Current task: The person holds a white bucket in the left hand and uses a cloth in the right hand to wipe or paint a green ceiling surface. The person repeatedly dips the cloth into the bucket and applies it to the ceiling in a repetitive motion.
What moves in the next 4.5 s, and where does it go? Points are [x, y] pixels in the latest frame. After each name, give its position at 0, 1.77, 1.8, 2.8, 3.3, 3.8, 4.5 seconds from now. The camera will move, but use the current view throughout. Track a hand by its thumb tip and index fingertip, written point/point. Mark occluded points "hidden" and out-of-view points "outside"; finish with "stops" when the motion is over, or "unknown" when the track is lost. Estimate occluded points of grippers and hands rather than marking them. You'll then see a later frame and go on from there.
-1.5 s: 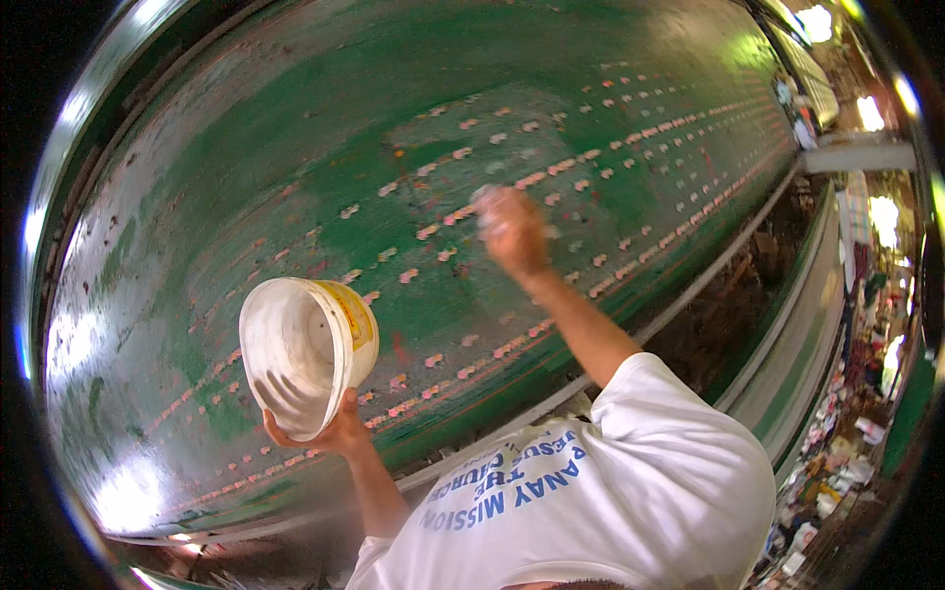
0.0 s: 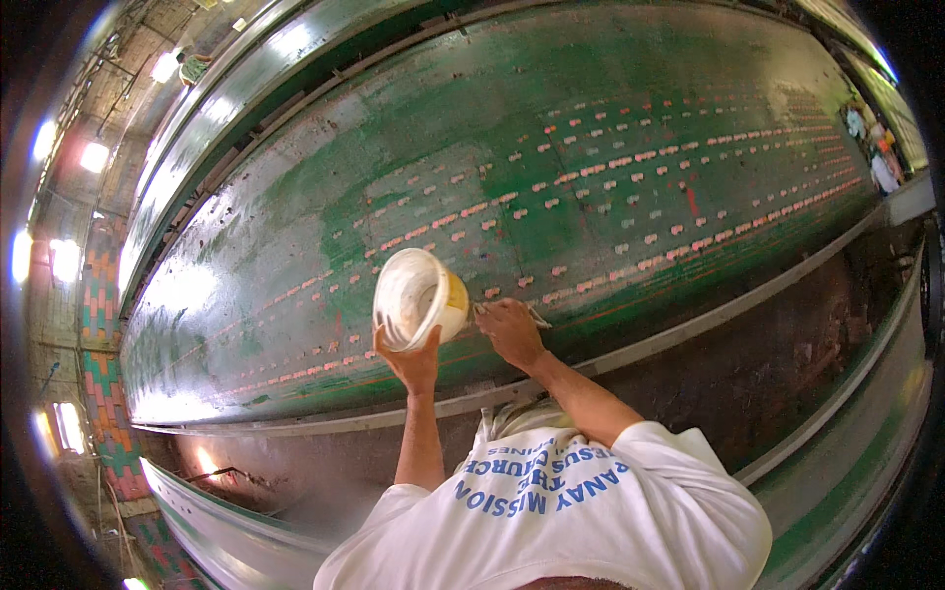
white plastic bucket with yellow label: [419, 299] [338, 263] [338, 260] [340, 253] [352, 253] [384, 261] [490, 235]
small whitish wiping cloth: [505, 311] [488, 208] [466, 220] [533, 115] [448, 202] [683, 212] [670, 229]
left hand: [433, 327]/[377, 326] [352, 278]/[305, 290] [352, 276]/[305, 287] [354, 269]/[305, 280] [369, 273]/[323, 279] [405, 283]/[353, 285] [516, 255]/[459, 264]
right hand: [490, 323]/[482, 312] [482, 211]/[481, 202] [466, 220]/[462, 210] [527, 117]/[531, 111] [446, 215]/[433, 203] [672, 212]/[674, 200] [669, 239]/[663, 232]

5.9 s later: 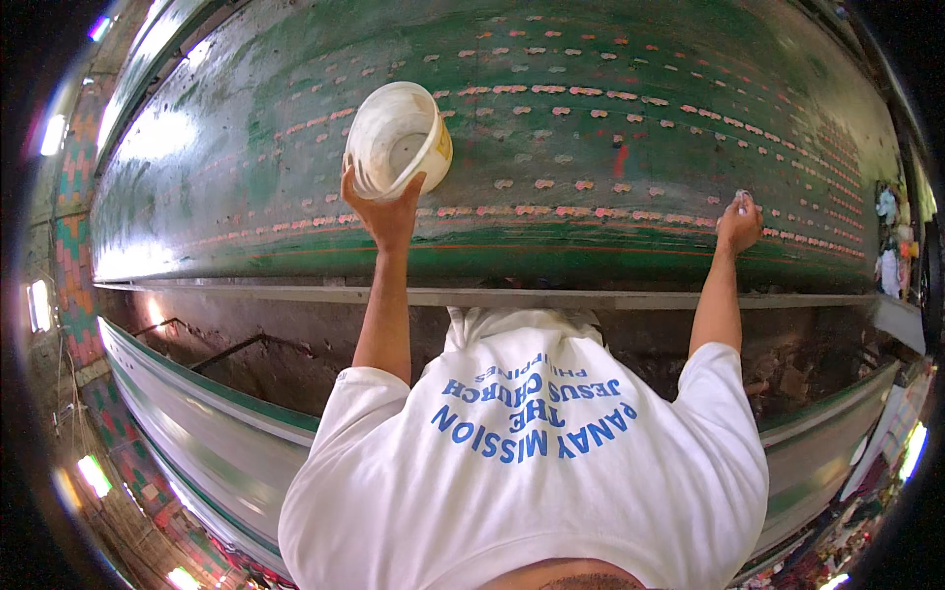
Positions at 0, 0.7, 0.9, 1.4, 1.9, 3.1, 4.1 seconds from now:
white plastic bucket with yellow label: [399, 142] [337, 176] [337, 176] [337, 176] [333, 179] [477, 191] [417, 191]
small whitish wiping cloth: [743, 204] [463, 184] [607, 119] [595, 99] [503, 113] [543, 90] [541, 52]
left hand: [420, 174]/[345, 168] [354, 197]/[296, 208] [353, 196]/[295, 205] [359, 199]/[301, 210] [339, 195]/[294, 213] [494, 228]/[416, 222] [442, 221]/[372, 231]
right hand: [733, 195]/[739, 193] [472, 192]/[455, 183] [602, 129]/[598, 117] [579, 99]/[584, 89] [494, 122]/[481, 109] [540, 94]/[526, 90] [540, 58]/[530, 47]

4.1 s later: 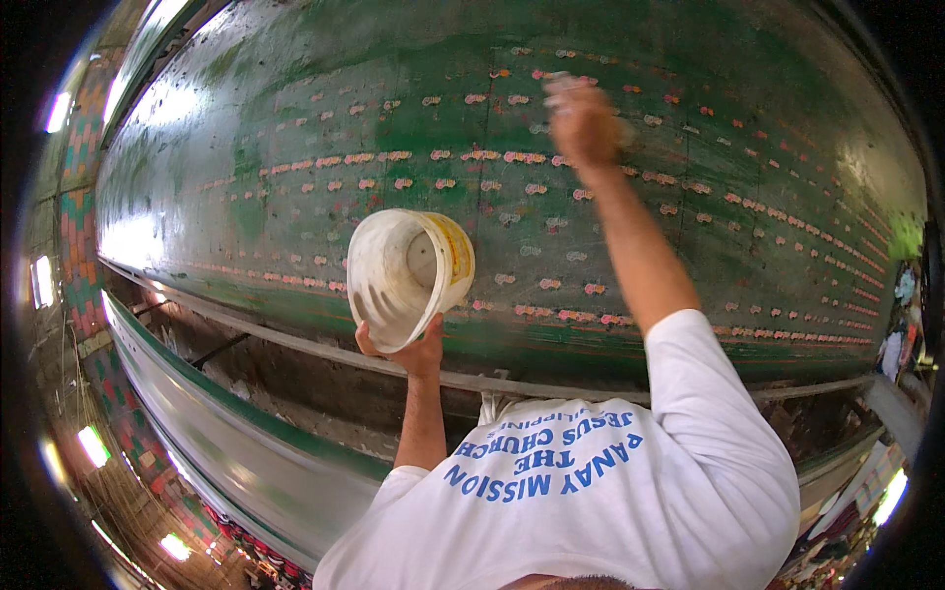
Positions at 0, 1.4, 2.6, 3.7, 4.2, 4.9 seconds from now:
white plastic bucket with yellow label: [409, 276] [388, 211] [571, 231] [665, 274] [676, 273] [667, 274]
small whitish wiping cloth: [570, 97] [489, 85] [613, 286] [706, 313] [835, 310] [749, 291]
left hand: [435, 312]/[361, 322] [409, 247]/[337, 255] [572, 270]/[502, 243] [664, 309]/[617, 293] [670, 313]/[626, 294] [662, 307]/[618, 296]
right hand: [569, 105]/[557, 90] [481, 93]/[465, 78] [596, 306]/[589, 289] [688, 325]/[688, 308] [833, 302]/[839, 299] [744, 297]/[751, 282]

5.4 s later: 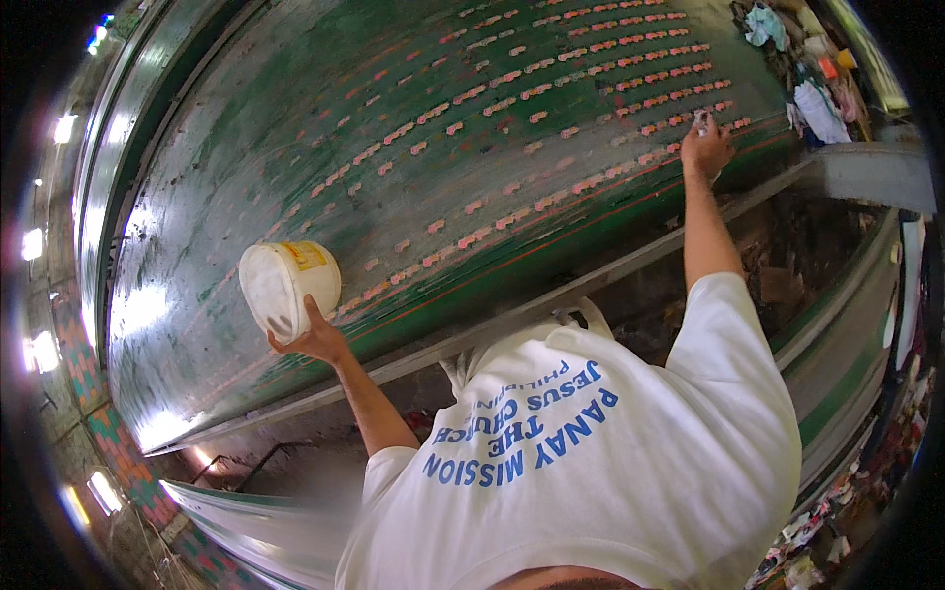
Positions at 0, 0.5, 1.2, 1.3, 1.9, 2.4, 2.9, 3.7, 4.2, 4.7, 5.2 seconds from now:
white plastic bucket with yellow label: [289, 289] [287, 288] [295, 285] [294, 285] [298, 285] [299, 274] [249, 304] [249, 293] [251, 291] [247, 287] [238, 295]
small whitish wiping cloth: [704, 125] [465, 228] [488, 123] [408, 189] [670, 92] [362, 182] [640, 77] [363, 75] [439, 24] [274, 184] [572, 79]
left hand: [307, 296]/[267, 329] [303, 292]/[267, 328] [314, 297]/[276, 328] [312, 296]/[273, 327] [320, 295]/[279, 330] [322, 287]/[275, 318] [265, 308]/[241, 343] [266, 298]/[234, 334] [271, 294]/[239, 335] [266, 290]/[234, 329] [254, 302]/[234, 339]
right hand: [692, 125]/[704, 113] [458, 246]/[437, 229] [489, 132]/[479, 120] [408, 193]/[391, 186] [651, 81]/[659, 75] [358, 189]/[343, 182] [622, 72]/[629, 63] [368, 86]/[354, 78] [438, 32]/[433, 19] [269, 189]/[259, 188] [559, 84]/[563, 67]

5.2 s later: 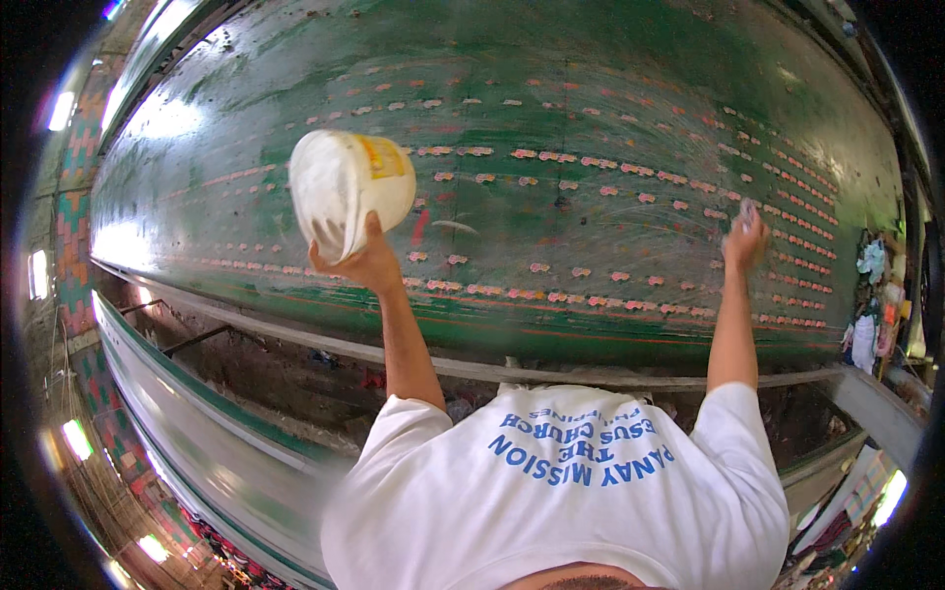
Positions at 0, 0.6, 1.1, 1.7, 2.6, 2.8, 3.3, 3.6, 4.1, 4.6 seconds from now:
white plastic bucket with yellow label: [351, 192] [379, 277] [641, 275] [678, 323] [611, 319] [640, 264] [555, 254] [517, 314] [640, 316] [653, 268]
small whitish wiping cloth: [749, 217] [566, 248] [690, 290] [793, 284] [774, 235] [672, 248] [822, 284] [797, 216] [664, 219] [828, 233]
left hand: [369, 213]/[311, 239] [396, 301]/[337, 323] [640, 319]/[583, 287] [675, 358]/[634, 340] [621, 350]/[557, 349] [643, 307]/[582, 289] [566, 289]/[490, 284] [541, 343]/[464, 372] [646, 353]/[600, 388] [665, 307]/[604, 299]
right hand: [738, 213]/[748, 203] [562, 253]/[555, 235] [676, 300]/[678, 283] [786, 287]/[792, 277] [781, 247]/[783, 238] [650, 248]/[645, 237] [814, 281]/[821, 274] [791, 219]/[795, 210] [661, 219]/[652, 208] [822, 226]/[829, 220]

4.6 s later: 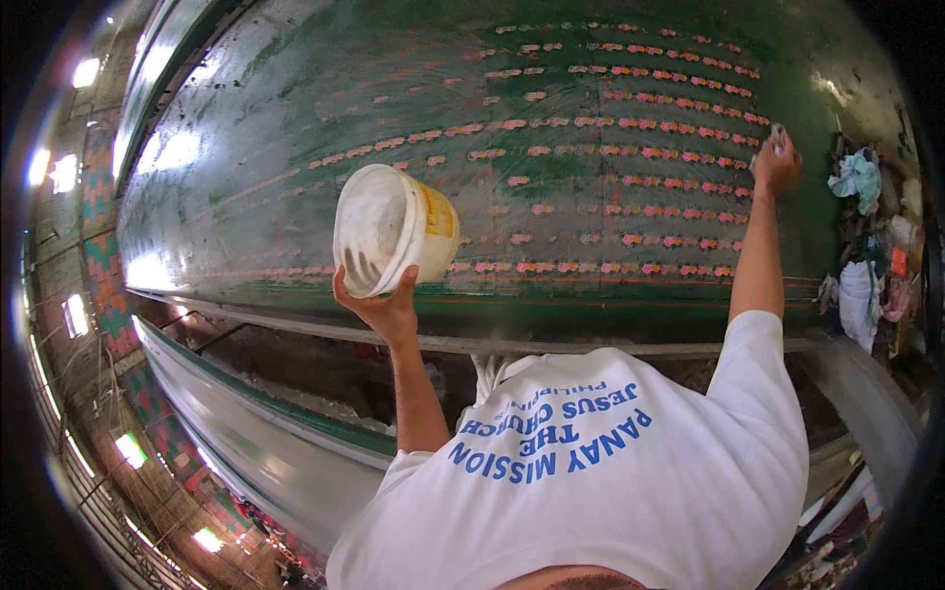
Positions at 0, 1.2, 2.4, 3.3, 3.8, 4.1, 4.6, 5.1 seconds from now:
white plastic bucket with yellow label: [394, 230] [405, 248] [397, 247] [341, 284] [326, 350] [323, 344] [338, 281] [471, 259]
small whitish wiping cloth: [777, 142] [781, 102] [687, 28] [702, 241] [423, 250] [356, 231] [482, 219] [726, 182]
left hand: [408, 265]/[339, 267] [430, 282]/[358, 290] [420, 279]/[362, 293] [363, 307]/[312, 319] [348, 366]/[315, 382] [349, 360]/[315, 379] [368, 307]/[306, 317] [493, 307]/[396, 290]
right hand: [765, 132]/[775, 123] [770, 93]/[779, 87] [682, 33]/[677, 22] [690, 245]/[709, 229] [418, 262]/[396, 249] [355, 252]/[339, 237] [482, 235]/[461, 215] [716, 193]/[730, 173]

